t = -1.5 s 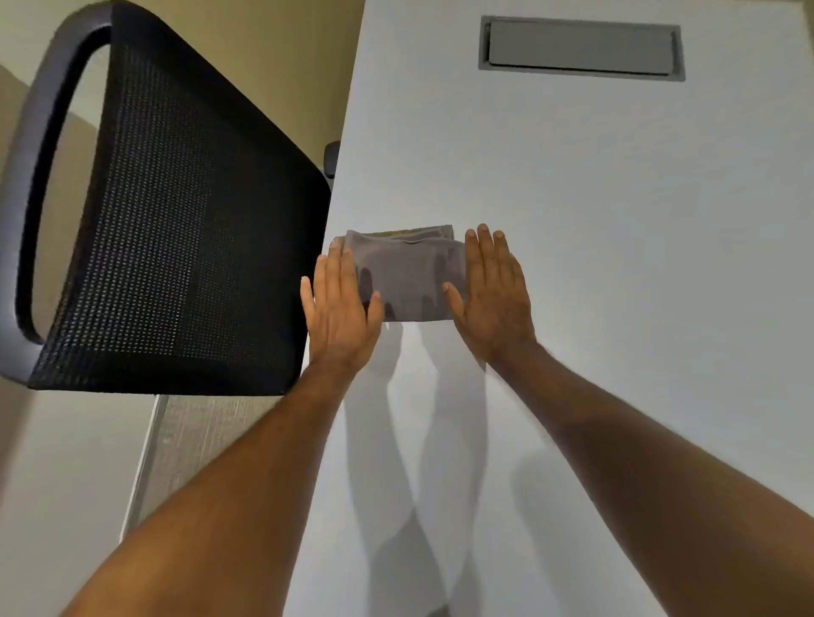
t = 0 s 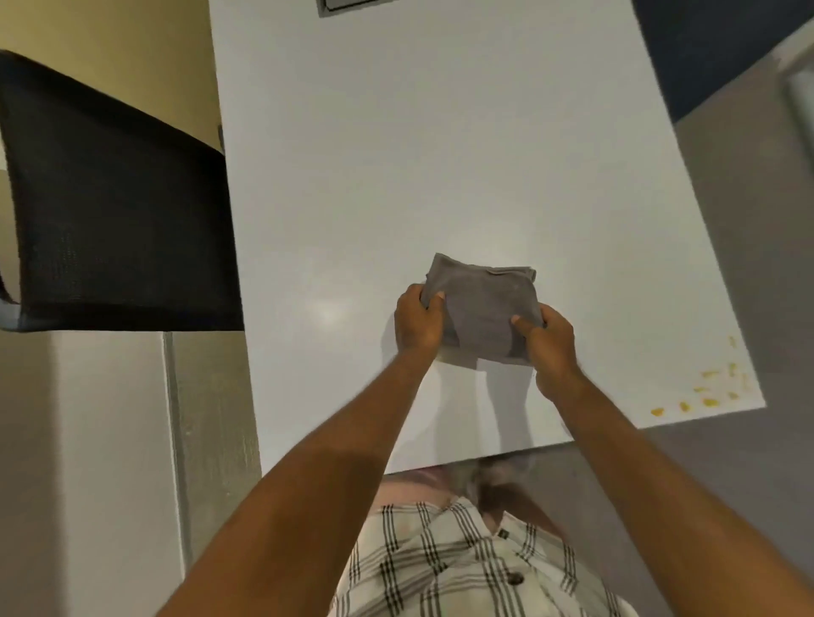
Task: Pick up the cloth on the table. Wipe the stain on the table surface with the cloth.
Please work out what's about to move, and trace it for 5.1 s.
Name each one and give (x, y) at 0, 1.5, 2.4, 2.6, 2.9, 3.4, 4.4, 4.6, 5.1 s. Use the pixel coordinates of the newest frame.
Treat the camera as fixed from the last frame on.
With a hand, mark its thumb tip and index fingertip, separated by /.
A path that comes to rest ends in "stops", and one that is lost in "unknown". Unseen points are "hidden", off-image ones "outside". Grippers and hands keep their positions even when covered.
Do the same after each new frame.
gray cloth: (483, 310) (588, 407) (661, 393) (696, 381) (724, 358) (738, 394) (721, 357) (734, 392) (664, 305)
left hand: (444, 295)/(442, 302) (583, 349)/(581, 318) (617, 324)/(618, 289) (615, 323)/(619, 289) (612, 322)/(619, 290) (609, 321)/(618, 289) (606, 316)/(615, 285) (607, 315)/(613, 284) (615, 309)/(613, 278)
right hand: (523, 325)/(521, 316) (561, 375)/(612, 379) (654, 366)/(690, 360) (684, 352)/(726, 345) (719, 332)/(753, 323) (737, 375)/(774, 375) (716, 346)/(751, 330) (715, 384)/(752, 371) (641, 287)/(669, 263)

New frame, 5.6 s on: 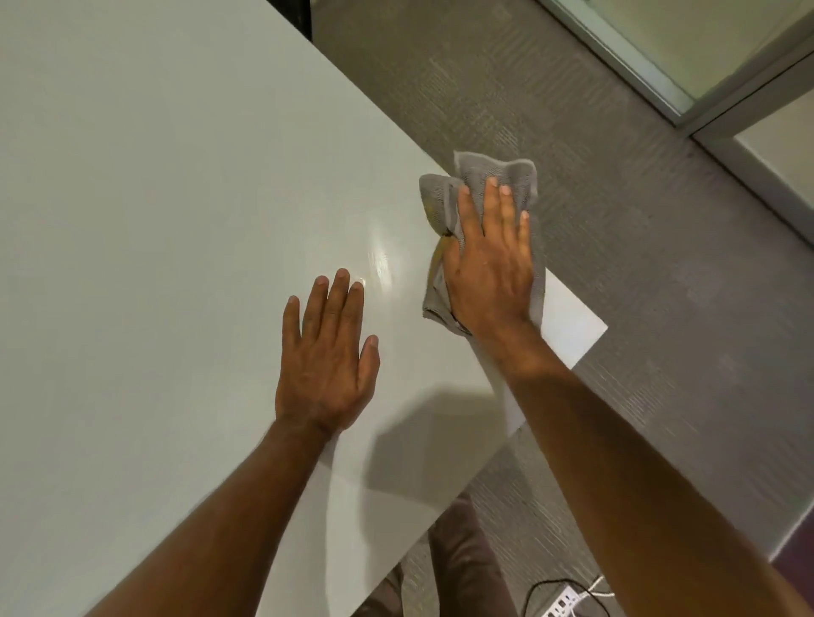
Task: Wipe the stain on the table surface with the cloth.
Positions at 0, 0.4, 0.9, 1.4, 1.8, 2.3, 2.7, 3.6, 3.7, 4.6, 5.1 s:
gray cloth: (483, 246) (576, 325) (437, 451) (533, 360) (422, 513) (404, 551) (441, 514) (594, 309) (597, 307) (535, 404) (586, 335)
left hand: (367, 337)/(350, 284) (365, 337)/(347, 285) (369, 338)/(349, 287) (369, 339)/(349, 287) (375, 343)/(354, 294) (518, 373)/(508, 307) (522, 368)/(522, 310) (514, 363)/(519, 309) (513, 362)/(519, 309) (506, 358)/(514, 305) (532, 352)/(516, 294)
right hand: (470, 246)/(487, 199) (558, 315)/(599, 280) (396, 447)/(420, 402) (495, 357)/(530, 314) (382, 517)/(421, 471) (388, 546)/(445, 525) (440, 515)/(478, 493) (596, 300)/(639, 292) (601, 299)/(642, 290) (541, 385)/(576, 375) (587, 319)/(609, 296)

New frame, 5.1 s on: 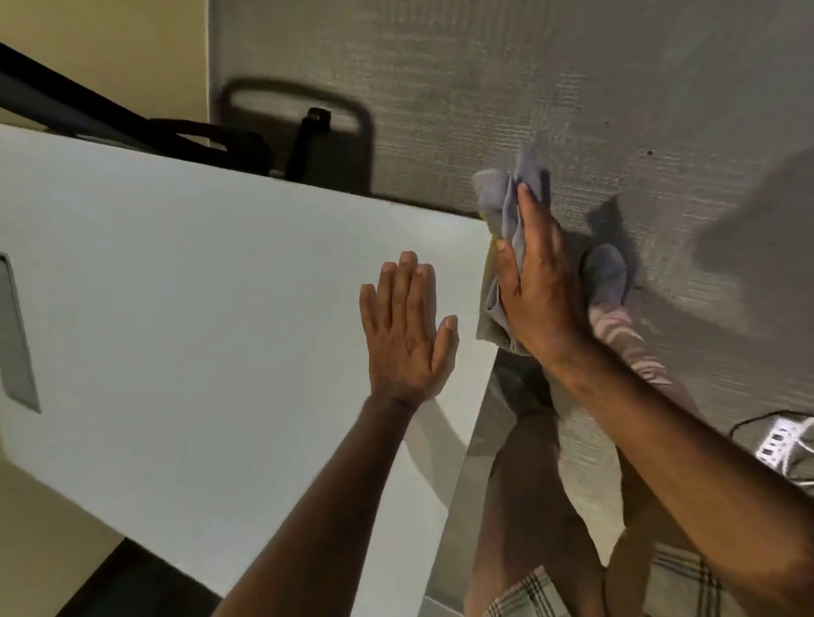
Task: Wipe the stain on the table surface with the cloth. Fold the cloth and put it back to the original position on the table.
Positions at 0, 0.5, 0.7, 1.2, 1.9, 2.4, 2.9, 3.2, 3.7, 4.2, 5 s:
gray cloth: (515, 252) (501, 248) (474, 235) (348, 208) (390, 210) (376, 212) (249, 183) (329, 200) (477, 222) (453, 286) (451, 369)
left hand: (449, 312)/(416, 261) (345, 243)/(301, 232) (344, 244)/(300, 229) (350, 236)/(301, 230) (348, 243)/(300, 229) (352, 242)/(302, 230) (362, 248)/(302, 234) (351, 245)/(301, 230) (351, 243)/(305, 231) (318, 300)/(298, 274) (417, 381)/(392, 358)
right hand: (503, 238)/(527, 189) (482, 232)/(473, 186) (439, 219)/(433, 179) (311, 185)/(316, 157) (362, 204)/(353, 162) (340, 202)/(331, 159) (221, 180)/(214, 137) (313, 195)/(295, 157) (448, 236)/(432, 193) (458, 345)/(401, 302) (491, 408)/(523, 361)

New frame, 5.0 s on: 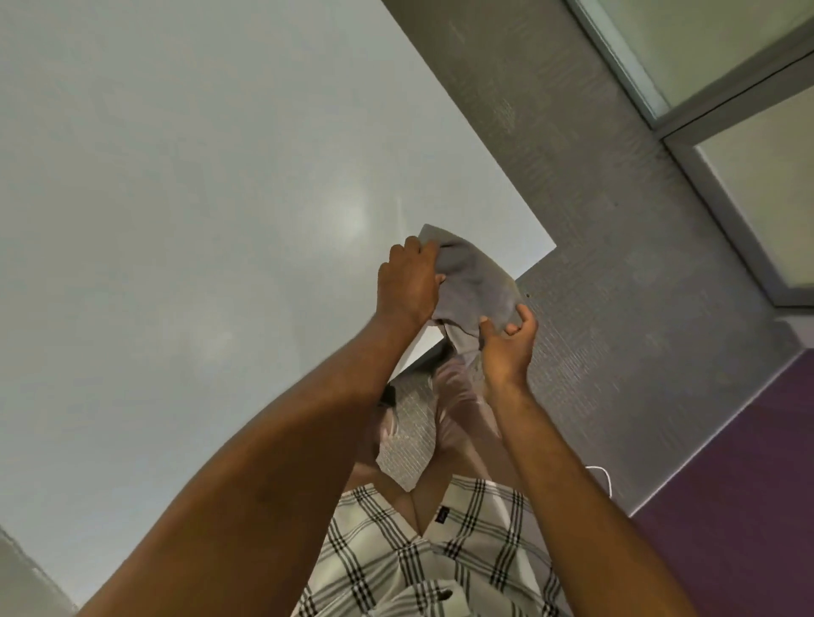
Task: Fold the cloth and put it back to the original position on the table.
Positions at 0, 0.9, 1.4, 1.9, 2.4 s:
gray cloth: (471, 282) (217, 338) outside outside outside
left hand: (440, 276)/(429, 252) (144, 357)/(138, 356) outside outside outside
right hand: (481, 320)/(514, 306) (264, 326)/(255, 291) outside outside outside

